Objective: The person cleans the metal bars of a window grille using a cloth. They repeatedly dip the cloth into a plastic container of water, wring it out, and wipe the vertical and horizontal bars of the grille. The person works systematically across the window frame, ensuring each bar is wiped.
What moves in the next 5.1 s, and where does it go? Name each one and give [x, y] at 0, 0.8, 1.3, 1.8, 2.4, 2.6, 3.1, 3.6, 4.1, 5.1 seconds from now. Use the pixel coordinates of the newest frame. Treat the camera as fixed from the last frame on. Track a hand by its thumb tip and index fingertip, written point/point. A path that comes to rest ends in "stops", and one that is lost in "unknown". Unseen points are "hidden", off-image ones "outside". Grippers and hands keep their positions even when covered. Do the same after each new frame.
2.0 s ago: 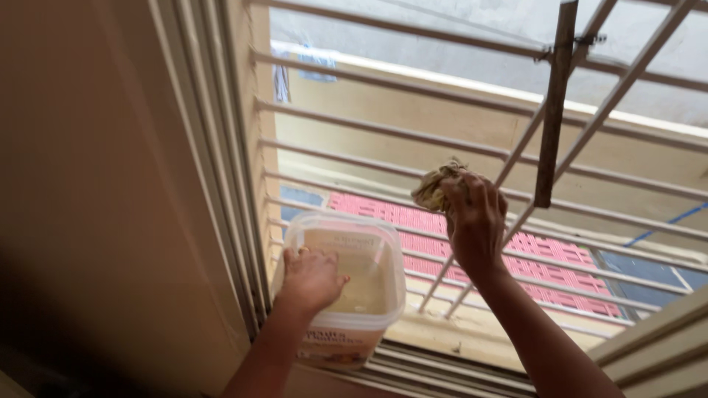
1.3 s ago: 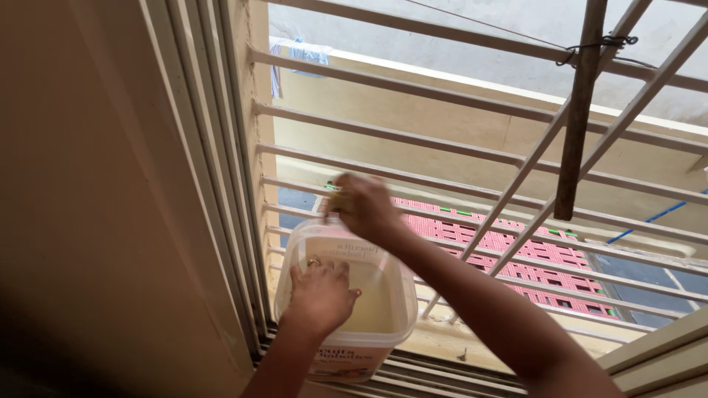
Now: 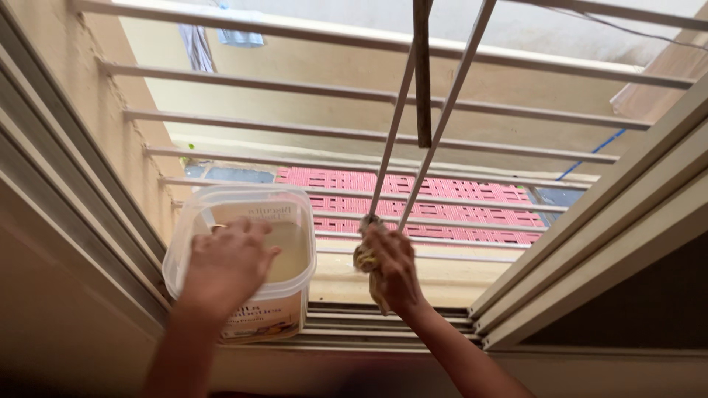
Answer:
beige cleaning cloth: [370, 258] [393, 258] [386, 226] [384, 260] [363, 266] [360, 273] [350, 268] [317, 248] [392, 275] [451, 268]
clear plastic water container: [243, 261] [247, 242] stops
left hand: [277, 248]/[264, 229] [370, 239]/[354, 208] [356, 234]/[356, 209] [355, 236]/[358, 209] [343, 291]/[335, 263] [344, 290]/[336, 265] [342, 292]/[329, 264] [348, 303]/[341, 268] [349, 286]/[348, 259] [350, 272]/[345, 247]
right hand: [364, 248]/[365, 225] [391, 246]/[401, 221] [373, 231]/[381, 206] [380, 277]/[376, 247] [368, 250]/[362, 241] [362, 274]/[367, 241] [352, 277]/[356, 252] [305, 272]/[304, 252] [404, 274]/[407, 247] [434, 260]/[444, 247]

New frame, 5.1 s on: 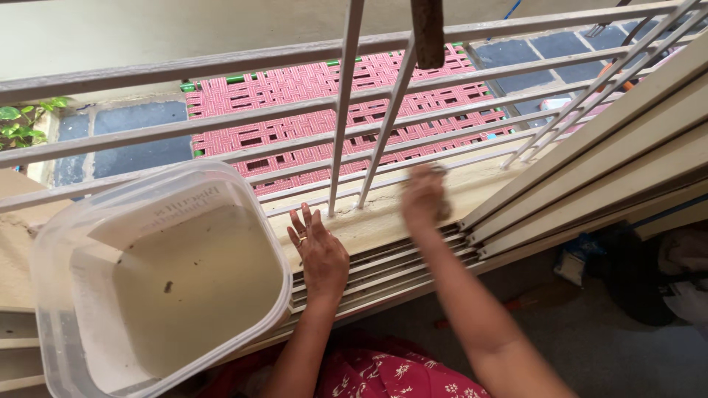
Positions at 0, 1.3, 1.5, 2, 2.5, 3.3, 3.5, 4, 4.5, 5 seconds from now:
beige cleaning cloth: [434, 192] [413, 232] [419, 212] [373, 260] hidden outside hidden hidden outside outside
left hand: [329, 237]/[314, 210] [356, 237]/[342, 218] [442, 255]/[385, 213] [393, 284]/[335, 261] unknown
right hand: [414, 187]/[422, 170] [437, 203]/[409, 199] [438, 202]/[408, 195] [387, 258]/[370, 189] unknown

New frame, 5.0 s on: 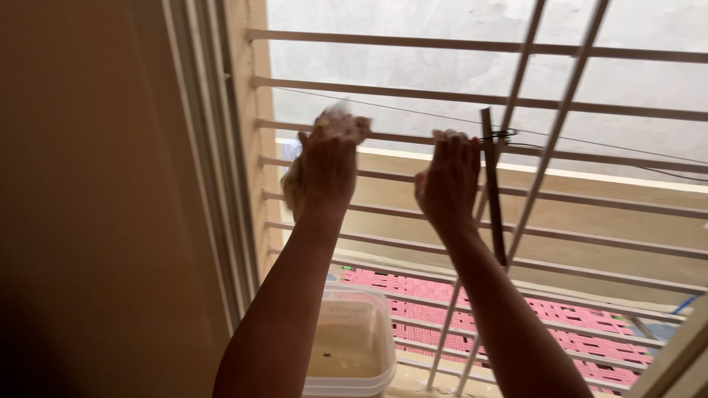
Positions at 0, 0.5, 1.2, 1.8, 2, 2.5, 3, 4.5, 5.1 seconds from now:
beige cleaning cloth: [317, 149] [278, 139] [364, 195] [412, 277] [420, 255] [392, 226] [303, 225] [340, 244] [371, 256]
clear plastic water container: [345, 343] [345, 343] [345, 343] [345, 343] [345, 343] [343, 343] [334, 329] [340, 342] [338, 337]
left hand: [342, 147]/[347, 111] [290, 161]/[264, 124] [359, 177]/[371, 174] [395, 231]/[405, 213] [364, 256]/[360, 247] [342, 296]/[336, 293] [335, 304]/[331, 289] [310, 290]/[308, 296] [306, 294]/[305, 295]
right hand: [431, 170]/[438, 131] [433, 170]/[438, 133] [450, 167]/[440, 124] [396, 268]/[423, 215] [407, 251]/[414, 217] [373, 206]/[378, 181] [266, 200]/[266, 185] [342, 254]/[333, 235] [351, 251]/[351, 246]

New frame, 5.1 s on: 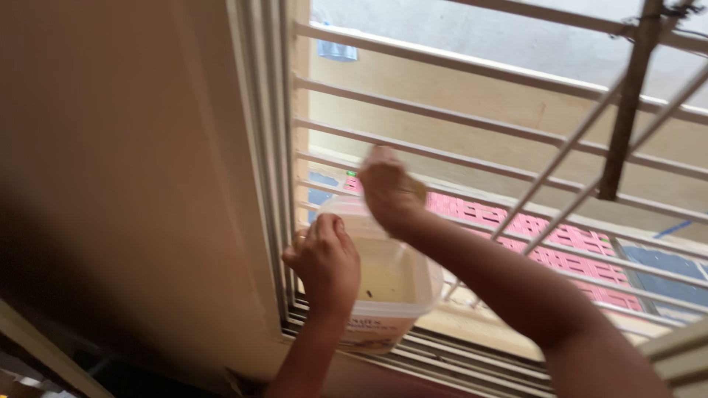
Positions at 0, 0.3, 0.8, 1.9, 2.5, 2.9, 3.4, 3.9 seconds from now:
beige cleaning cloth: [405, 186] [480, 245] [462, 355] outside [438, 325] [444, 253] [441, 244] [335, 189]
clear plastic water container: [374, 274] [377, 280] [389, 276] [548, 317] [593, 329] stops
left hand: [339, 224]/[337, 225] [341, 228]/[336, 226] [336, 282]/[326, 249] [537, 373]/[499, 284] [364, 296]/[358, 286] [358, 292]/[342, 273] [357, 291]/[344, 278] [357, 292]/[346, 286]
right hand: [382, 177]/[383, 172] [486, 212]/[489, 204] [436, 326]/[436, 301] outside/[695, 387] [444, 294]/[452, 284] [476, 229]/[484, 222] [452, 228]/[463, 212] [345, 189]/[345, 175]

